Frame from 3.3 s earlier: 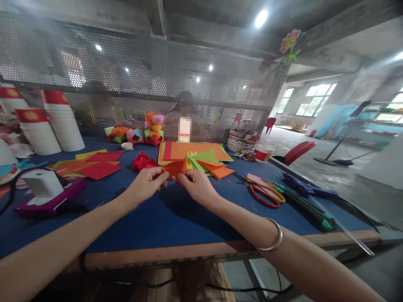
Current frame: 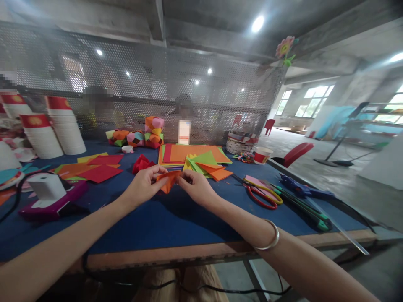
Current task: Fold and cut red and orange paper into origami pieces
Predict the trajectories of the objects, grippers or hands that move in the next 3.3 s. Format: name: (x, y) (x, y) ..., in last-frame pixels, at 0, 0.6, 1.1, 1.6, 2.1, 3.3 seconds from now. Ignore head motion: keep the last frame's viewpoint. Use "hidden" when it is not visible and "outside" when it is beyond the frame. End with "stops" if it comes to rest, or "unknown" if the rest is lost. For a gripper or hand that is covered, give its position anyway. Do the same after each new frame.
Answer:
folded orange paper: (169, 180) (168, 180) (169, 188) (171, 190) stops

